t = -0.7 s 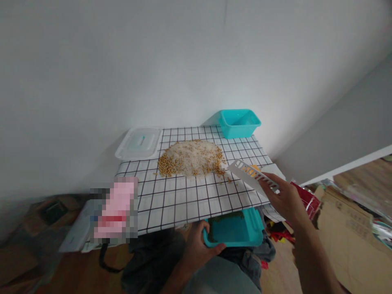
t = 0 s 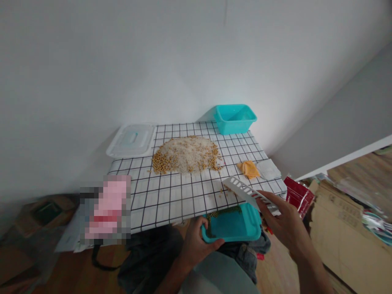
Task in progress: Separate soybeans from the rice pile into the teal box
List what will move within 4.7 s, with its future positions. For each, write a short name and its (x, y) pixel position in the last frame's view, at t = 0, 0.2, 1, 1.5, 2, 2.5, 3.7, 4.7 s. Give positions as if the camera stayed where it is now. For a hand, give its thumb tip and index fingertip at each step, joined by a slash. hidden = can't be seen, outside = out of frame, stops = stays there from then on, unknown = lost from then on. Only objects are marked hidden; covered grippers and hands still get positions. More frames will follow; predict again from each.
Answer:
teal plastic box with soybeans: (232, 224) (231, 224) (222, 230) (217, 229) (215, 229) (218, 228) (219, 228) (211, 232)
white slotted scraper card: (249, 195) (245, 199) (228, 213) (240, 166) (230, 166) (233, 175) (230, 191) (203, 215)
left hand: (218, 238)/(206, 230) (217, 239)/(205, 230) (211, 243)/(198, 234) (205, 245)/(192, 238) (204, 244)/(189, 238) (206, 243)/(192, 236) (207, 243)/(194, 235) (199, 246)/(185, 240)
right hand: (259, 201)/(254, 193) (256, 205)/(250, 197) (240, 218)/(231, 208) (247, 170)/(247, 164) (237, 169)/(236, 164) (243, 180)/(240, 173) (239, 198)/(237, 192) (217, 218)/(211, 211)

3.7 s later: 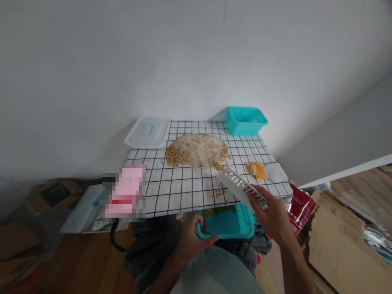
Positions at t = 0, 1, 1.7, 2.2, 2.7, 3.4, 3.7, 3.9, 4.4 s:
teal plastic box with soybeans: (225, 222) (218, 225) (218, 223) (217, 224) (214, 224) (216, 223) stops
white slotted scraper card: (241, 187) (217, 205) (243, 174) (232, 176) (215, 198) (241, 191) (253, 183) (248, 183) (237, 178)
left hand: (214, 235)/(201, 226) (206, 236)/(194, 230) (206, 236)/(194, 228) (206, 237)/(194, 229) (203, 237)/(191, 230) (203, 236)/(191, 230) (205, 235)/(194, 228) stops
right hand: (250, 194)/(247, 188) (230, 209)/(223, 203) (252, 178)/(251, 172) (241, 180)/(239, 174) (226, 201)/(217, 196) (255, 196)/(250, 190) (262, 189)/(261, 182) (258, 188)/(255, 182) (247, 182)/(245, 176)

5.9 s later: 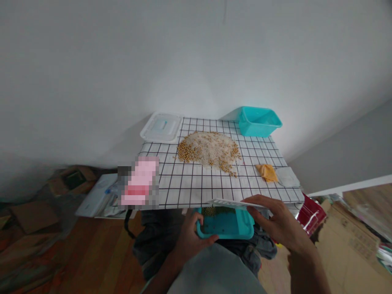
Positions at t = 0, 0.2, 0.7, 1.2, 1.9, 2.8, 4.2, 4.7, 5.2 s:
teal plastic box with soybeans: (225, 223) (227, 224) (226, 225) (225, 225) (225, 225) (225, 225) (224, 225) (220, 225) (216, 224)
white slotted scraper card: (237, 207) (252, 189) (253, 176) (243, 183) (249, 197) (263, 204) (240, 195) (228, 191) (220, 205)
left hand: (214, 234)/(201, 226) (216, 239)/(202, 229) (216, 241)/(201, 229) (214, 239)/(200, 229) (214, 238)/(201, 228) (214, 237)/(201, 228) (213, 237)/(200, 228) (208, 238)/(196, 229) (204, 237)/(192, 230)
right hand: (251, 208)/(242, 203) (264, 194)/(259, 187) (263, 182)/(261, 175) (255, 188)/(251, 181) (263, 202)/(258, 195) (276, 207)/(270, 199) (252, 199)/(247, 192) (239, 195)/(233, 189) (235, 209)/(227, 203)

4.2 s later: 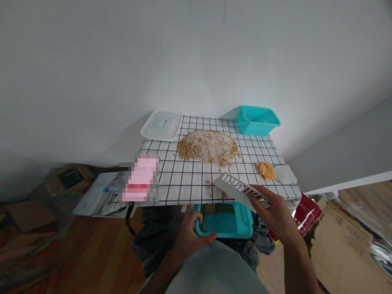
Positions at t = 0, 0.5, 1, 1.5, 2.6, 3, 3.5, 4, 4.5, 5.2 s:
teal plastic box with soybeans: (224, 220) (220, 221) (215, 220) (220, 218) (223, 219) (220, 219) (221, 219) (227, 219) (227, 219) (223, 220)
white slotted scraper card: (239, 191) (228, 187) (221, 200) (240, 195) (233, 147) (227, 147) (233, 158) (255, 186) (246, 187) (252, 168)
left hand: (213, 233)/(201, 224) (208, 233)/(196, 225) (204, 233)/(192, 226) (208, 229)/(196, 223) (211, 229)/(199, 220) (209, 231)/(196, 222) (210, 229)/(197, 222) (216, 229)/(204, 220) (216, 229)/(204, 221) (213, 232)/(200, 223)
right hand: (251, 194)/(246, 188) (239, 191)/(233, 185) (235, 204)/(227, 199) (252, 199)/(246, 195) (244, 149)/(240, 145) (237, 149)/(233, 146) (244, 160)/(238, 157) (266, 188)/(262, 182) (257, 191)/(250, 186) (260, 172)/(260, 167)

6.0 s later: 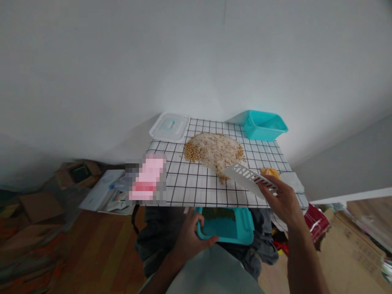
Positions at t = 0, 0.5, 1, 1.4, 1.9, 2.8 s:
white slotted scraper card: (249, 180) (255, 186) (239, 188) (236, 199) (254, 188) (242, 200)
right hand: (260, 184)/(257, 178) (269, 191)/(266, 185) (250, 192)/(244, 187) (249, 201)/(242, 197) (267, 191)/(263, 185) (256, 203)/(249, 199)

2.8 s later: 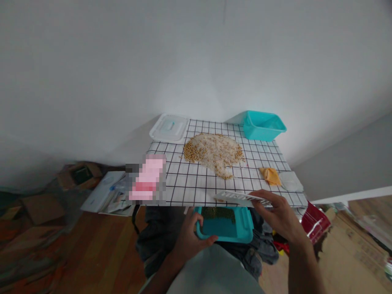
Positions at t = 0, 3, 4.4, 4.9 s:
teal plastic box with soybeans: (224, 225) (225, 232) (235, 265) (238, 258)
white slotted scraper card: (241, 199) (251, 209) hidden (254, 234)
left hand: (212, 236)/(200, 227) (186, 246)/(187, 218) (209, 292)/(191, 234) outside/(212, 241)
right hand: (254, 201)/(248, 198) (273, 210)/(264, 203) unknown

